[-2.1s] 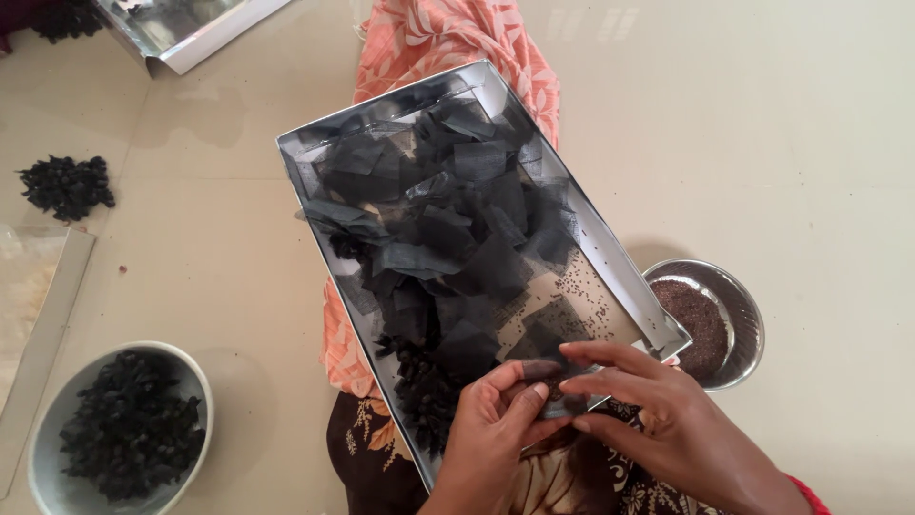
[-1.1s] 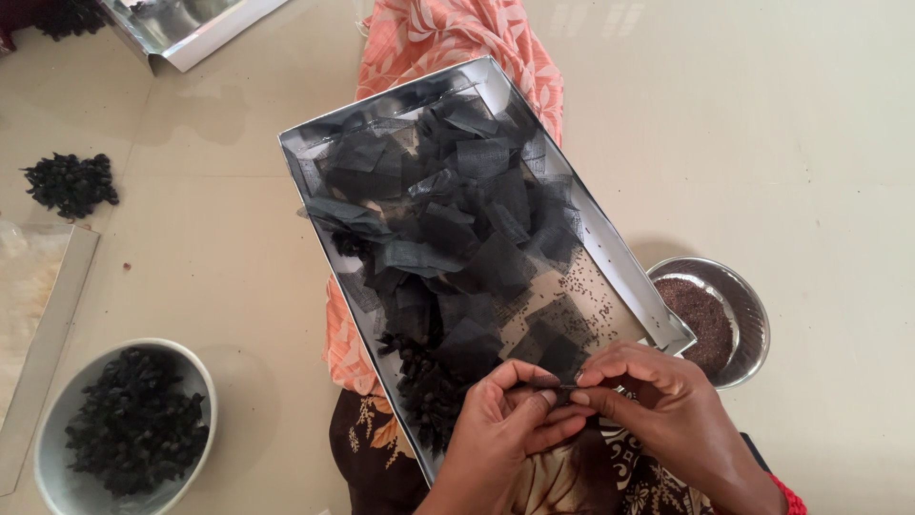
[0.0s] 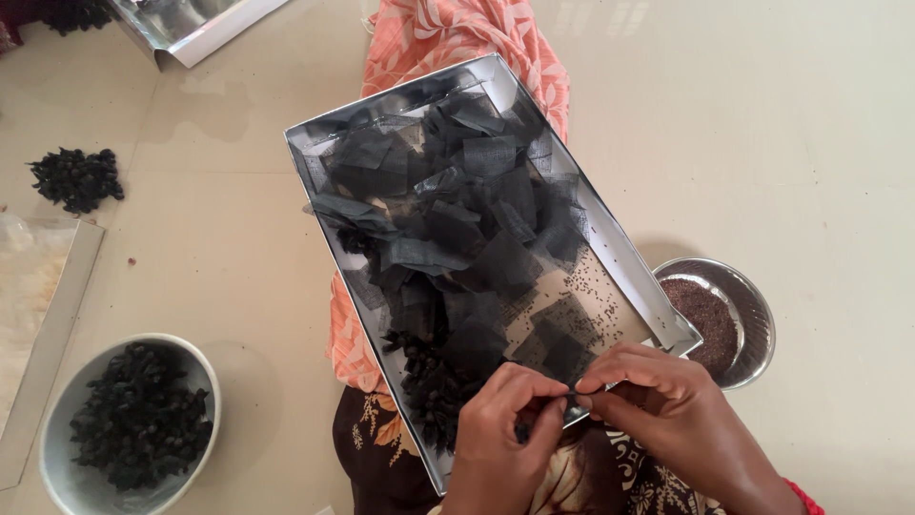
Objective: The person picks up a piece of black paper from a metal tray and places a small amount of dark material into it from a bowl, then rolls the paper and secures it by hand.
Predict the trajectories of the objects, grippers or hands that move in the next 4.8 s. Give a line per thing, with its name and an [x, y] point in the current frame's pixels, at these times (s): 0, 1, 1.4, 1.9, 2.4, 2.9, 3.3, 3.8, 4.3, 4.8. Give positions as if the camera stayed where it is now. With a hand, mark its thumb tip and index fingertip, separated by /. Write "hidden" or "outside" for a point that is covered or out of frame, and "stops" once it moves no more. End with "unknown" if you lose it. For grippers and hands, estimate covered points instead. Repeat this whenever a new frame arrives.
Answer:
black paper square: [570, 396] [582, 387] [585, 388] [587, 392] [574, 391] [580, 405] [586, 405] [584, 388] [591, 402] [583, 383]
left hand: [560, 404]/[562, 391] [574, 402]/[563, 378] [578, 399]/[570, 376] [572, 396]/[565, 386] [576, 409]/[574, 384] [570, 410]/[571, 397] [577, 419]/[574, 409] [572, 406]/[572, 383] [584, 416]/[578, 404] [555, 379]/[569, 366]
right hand: [592, 404]/[583, 394] [595, 393]/[587, 385] [596, 392]/[586, 374] [583, 412]/[561, 385] [594, 388]/[586, 381] [593, 410]/[582, 401] [596, 396]/[583, 388] [601, 391]/[592, 374] [601, 401]/[592, 386] [617, 380]/[610, 335]

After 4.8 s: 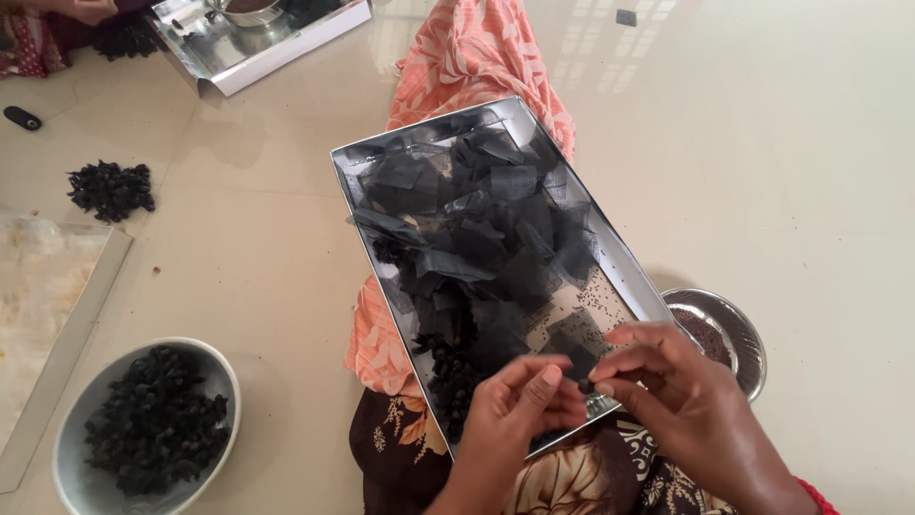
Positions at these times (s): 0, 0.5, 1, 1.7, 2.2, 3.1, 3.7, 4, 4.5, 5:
black paper square: [586, 386] [596, 401] [586, 398] [597, 394] [595, 401] [610, 308] [604, 305] stops
black paper square: [575, 332] [575, 332] [575, 332] [575, 332] [575, 332] [575, 332] [570, 328] [588, 300] [579, 344] [579, 352]
left hand: [561, 381]/[573, 370] [585, 425]/[587, 398] [568, 389]/[584, 382] [597, 435]/[594, 403] [580, 413]/[586, 400] [548, 396]/[555, 382] [544, 390]/[552, 381] [547, 346]/[534, 318] [557, 343]/[564, 341] [556, 351]/[572, 344]
right hand: [617, 383]/[611, 343] [606, 391]/[601, 341] [603, 396]/[600, 337] [613, 391]/[609, 335] [609, 387]/[603, 337] [619, 304]/[606, 287] [581, 327]/[573, 314] [604, 310]/[600, 289] [672, 300]/[665, 286] [676, 375]/[668, 366]

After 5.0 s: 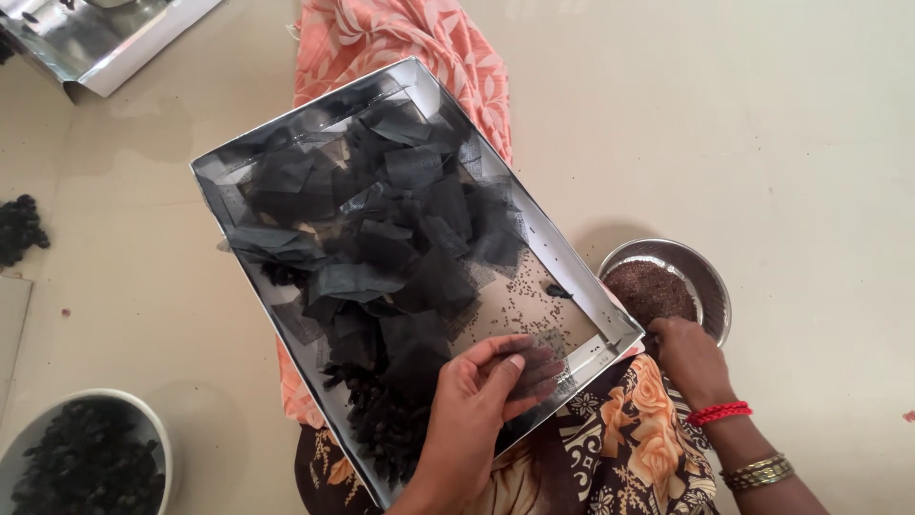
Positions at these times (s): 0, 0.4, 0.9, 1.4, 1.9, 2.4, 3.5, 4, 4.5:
black paper square: [536, 366] [538, 367] [551, 377] [534, 388] [534, 390] [537, 391] [547, 382] stops
left hand: [517, 356]/[536, 344] [527, 364]/[543, 347] [541, 367]/[560, 354] [539, 374]/[563, 364] [539, 378]/[565, 368] [542, 379]/[568, 371] [537, 378]/[561, 364] stops
right hand: [661, 339]/[653, 329] [674, 335]/[668, 321] [724, 295]/[705, 288] [569, 384]/[556, 366] [582, 391]/[561, 375] [591, 398]/[569, 375] [718, 307]/[708, 285] [596, 412]/[568, 367] [599, 409]/[573, 367]

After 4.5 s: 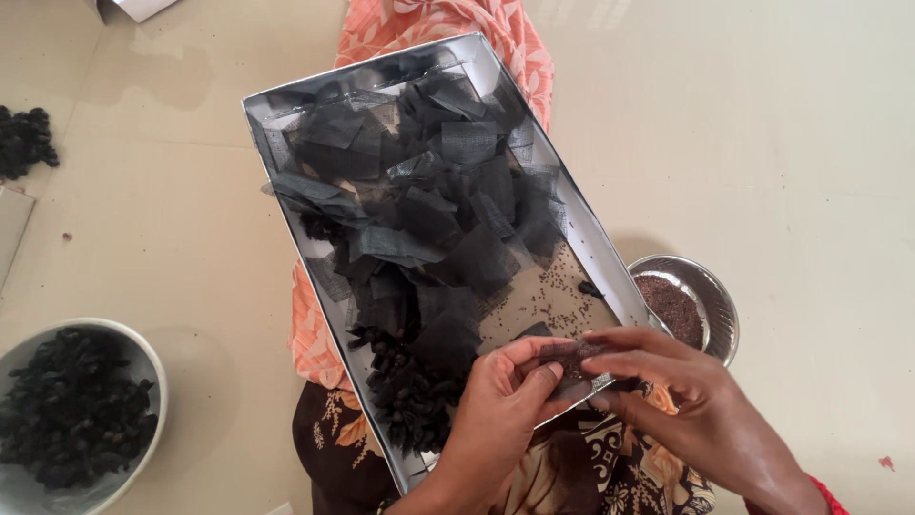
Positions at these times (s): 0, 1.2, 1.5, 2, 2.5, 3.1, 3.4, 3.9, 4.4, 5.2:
black paper square: [570, 368] [581, 360] [584, 357] [586, 357] [579, 363] [591, 370] [594, 380] [581, 373] [584, 375] [610, 392]
left hand: [559, 362]/[581, 351] [560, 367]/[579, 364] [563, 358]/[583, 356] [566, 365]/[576, 360] [575, 370]/[573, 359] [575, 375]/[581, 362] [577, 375]/[582, 366] [582, 381]/[575, 375] [580, 386]/[583, 366] [595, 436]/[611, 405]
right hand: [609, 403]/[588, 359] [610, 370]/[603, 357] [613, 365]/[604, 349] [611, 365]/[603, 346] [597, 376]/[588, 361] [614, 377]/[602, 362] [604, 382]/[589, 369] [590, 387]/[578, 372] [610, 382]/[590, 368] [626, 388]/[610, 385]

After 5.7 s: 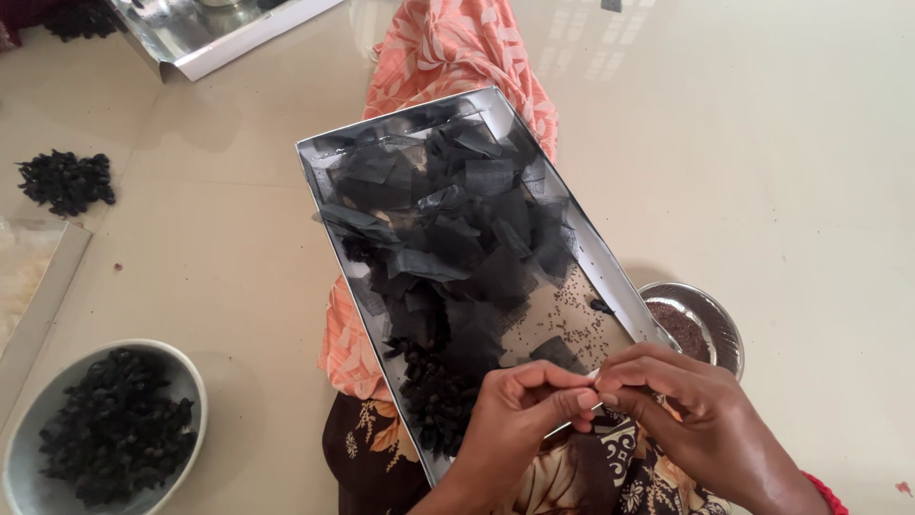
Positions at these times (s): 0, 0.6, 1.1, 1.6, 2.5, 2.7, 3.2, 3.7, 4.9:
black paper square: [599, 393] [604, 400] [601, 419] [594, 415] [611, 321] [602, 317] hidden hidden [592, 314]
black paper square: [555, 353] [555, 353] [555, 353] [555, 353] [555, 353] [555, 353] [539, 350] [550, 334] [584, 373]
left hand: [585, 396]/[592, 389] [589, 392]/[591, 378] [593, 441]/[598, 423] [578, 408]/[590, 410] [540, 384]/[542, 372] [533, 383]/[537, 374] [523, 380]/[530, 373] [526, 363]/[519, 342] [560, 379]/[572, 381]
right hand: [617, 398]/[612, 384] [620, 406]/[612, 396] [612, 421]/[604, 414] [613, 416]/[609, 401] [620, 325]/[611, 298] [620, 323]/[606, 298] [555, 361]/[536, 331] [568, 351]/[563, 333] [678, 346]/[674, 336]

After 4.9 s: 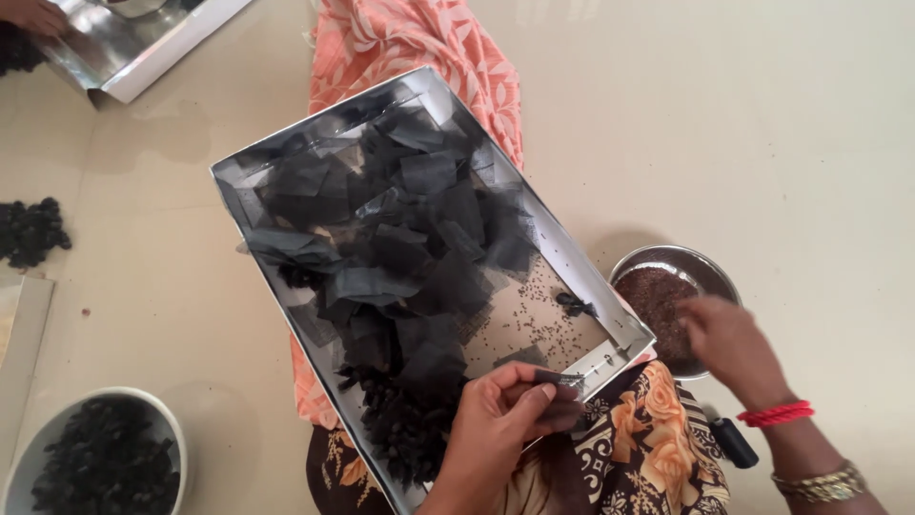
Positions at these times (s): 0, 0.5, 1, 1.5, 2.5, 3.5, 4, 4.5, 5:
right hand: [683, 319]/[679, 307] [675, 343]/[666, 336] [703, 326]/[689, 324] [715, 318]/[702, 310] [603, 389]/[583, 380] [669, 349]/[651, 350] [730, 302]/[711, 295] [610, 410]/[581, 382] [632, 395]/[609, 372]

